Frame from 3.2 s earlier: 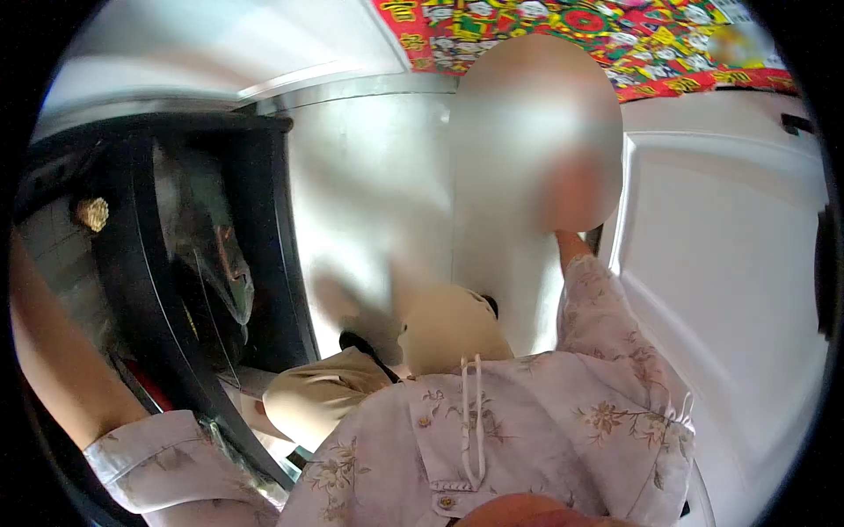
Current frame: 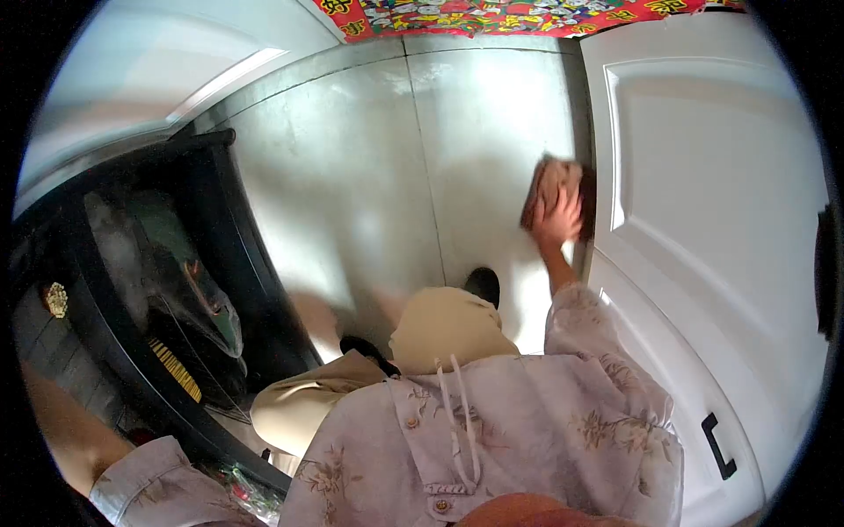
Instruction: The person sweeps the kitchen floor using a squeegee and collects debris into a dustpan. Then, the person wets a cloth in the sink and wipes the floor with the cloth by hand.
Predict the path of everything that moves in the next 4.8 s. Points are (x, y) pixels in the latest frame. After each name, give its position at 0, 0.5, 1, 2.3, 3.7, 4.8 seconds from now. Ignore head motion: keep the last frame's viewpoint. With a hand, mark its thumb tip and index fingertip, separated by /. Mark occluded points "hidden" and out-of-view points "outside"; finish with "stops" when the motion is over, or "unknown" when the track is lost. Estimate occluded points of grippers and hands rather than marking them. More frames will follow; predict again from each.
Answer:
brown cloth: hidden hidden (311, 102) (288, 93) (249, 108) (277, 125)

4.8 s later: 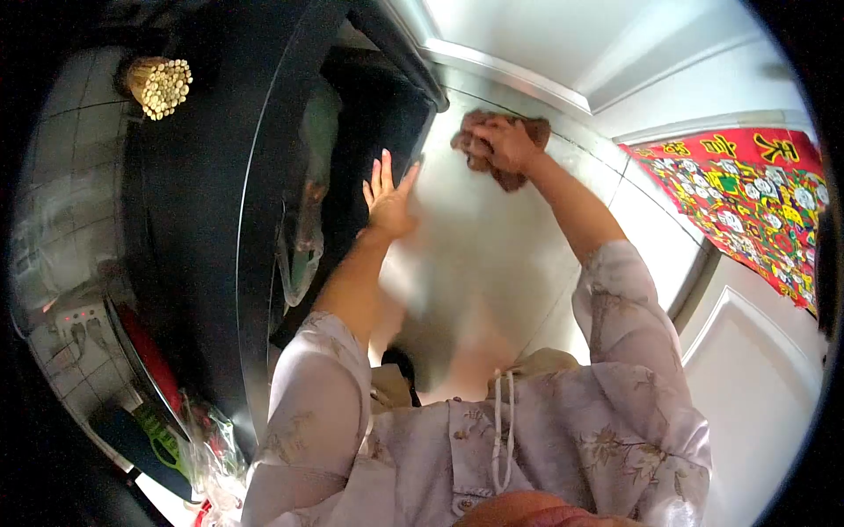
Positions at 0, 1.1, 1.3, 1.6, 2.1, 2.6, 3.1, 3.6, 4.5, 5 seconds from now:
brown cloth: (502, 146) (581, 187) (581, 188) (582, 188) (582, 188) (581, 187) (499, 160) (439, 166) (436, 171) (457, 158)
left hand: (414, 218)/(418, 164) (454, 164)/(436, 140) (460, 168)/(444, 144) (487, 180)/(476, 163) (480, 172)/(477, 170) (444, 243)/(443, 244) (437, 412)/(433, 406) (406, 404)/(403, 401) (415, 389)/(410, 385) (404, 377)/(400, 374)
right hand: (482, 155)/(472, 131) (569, 193)/(576, 173) (568, 193)/(575, 173) (570, 193)/(575, 175) (570, 193)/(575, 175) (557, 187)/(565, 168) (453, 190)/(452, 166) (423, 172)/(426, 161) (397, 185)/(396, 155) (440, 174)/(435, 143)

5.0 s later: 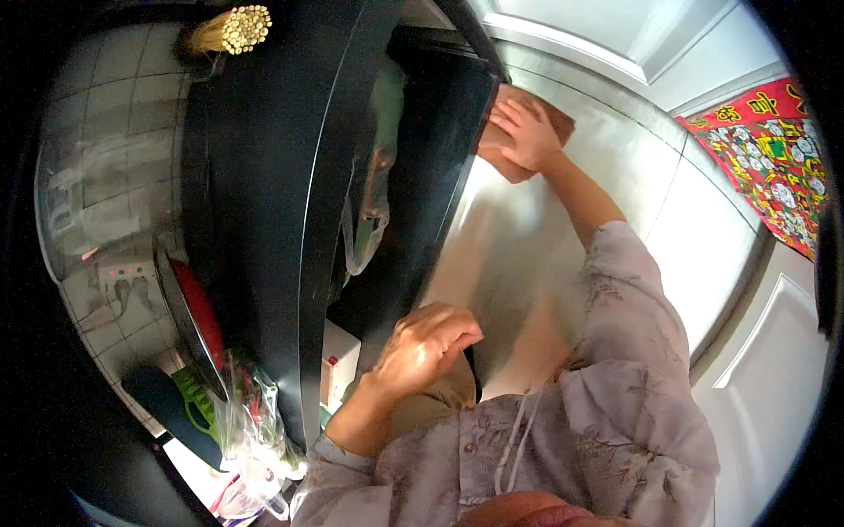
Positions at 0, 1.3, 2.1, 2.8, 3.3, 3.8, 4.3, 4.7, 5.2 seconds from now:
brown cloth: (522, 130) (594, 122) (700, 294) (649, 195) (709, 315) (698, 330) (666, 360) (708, 250) (676, 173)
left hand: (472, 337)/(469, 332) (520, 313)/(522, 308) (520, 293)/(524, 287) (533, 298)/(534, 292) (521, 301)/(523, 295) (512, 303)/(516, 296) (516, 305)/(519, 299) (525, 299)/(528, 293) (498, 324)/(500, 318)
right hand: (507, 145)/(500, 115) (578, 134)/(575, 105) (693, 279)/(718, 276) (629, 208)/(639, 174) (704, 309)/(726, 305) (694, 323)/(716, 318) (663, 353)/(689, 349) (693, 245)/(715, 233) (658, 161)/(680, 146)

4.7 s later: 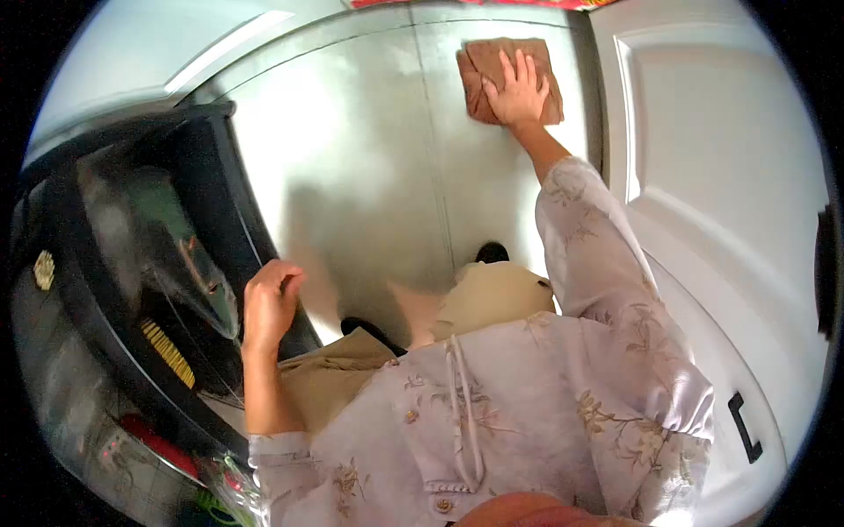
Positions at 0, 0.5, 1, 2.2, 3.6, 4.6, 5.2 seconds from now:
brown cloth: (509, 80) (417, 44) (272, 198) (307, 205) (504, 348) (538, 255) (386, 235)
left hand: (298, 279)/(295, 273) (287, 316)/(281, 311) (269, 341)/(261, 340) (293, 330)/(290, 325) (400, 460)/(397, 454) (378, 374)/(377, 372) (366, 330)/(366, 329)
right hand: (488, 89)/(502, 60) (387, 50)/(398, 19) (254, 230)/(239, 217) (309, 227)/(284, 226) (511, 351)/(498, 343) (537, 266)/(545, 244) (381, 259)/(363, 237)

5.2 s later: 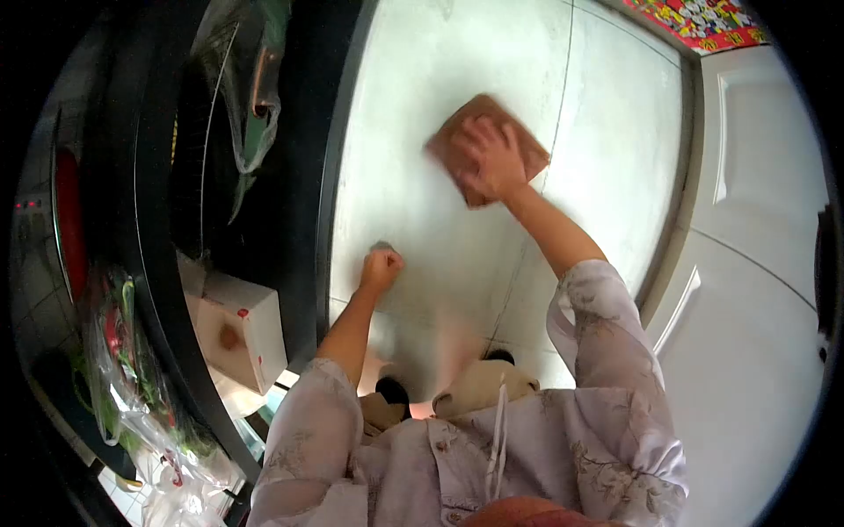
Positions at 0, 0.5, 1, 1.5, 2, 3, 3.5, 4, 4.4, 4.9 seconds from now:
brown cloth: (485, 149) (477, 111) (654, 203) (589, 350) (658, 182) (603, 288) stops
right hand: (475, 163)/(471, 129) (465, 120)/(463, 88) (647, 196)/(670, 185) (583, 342)/(612, 328) (650, 175)/(675, 166) (665, 298)/(668, 279) (725, 310)/(723, 311) (716, 310)/(719, 313) (719, 309)/(716, 312) (716, 306)/(713, 307)

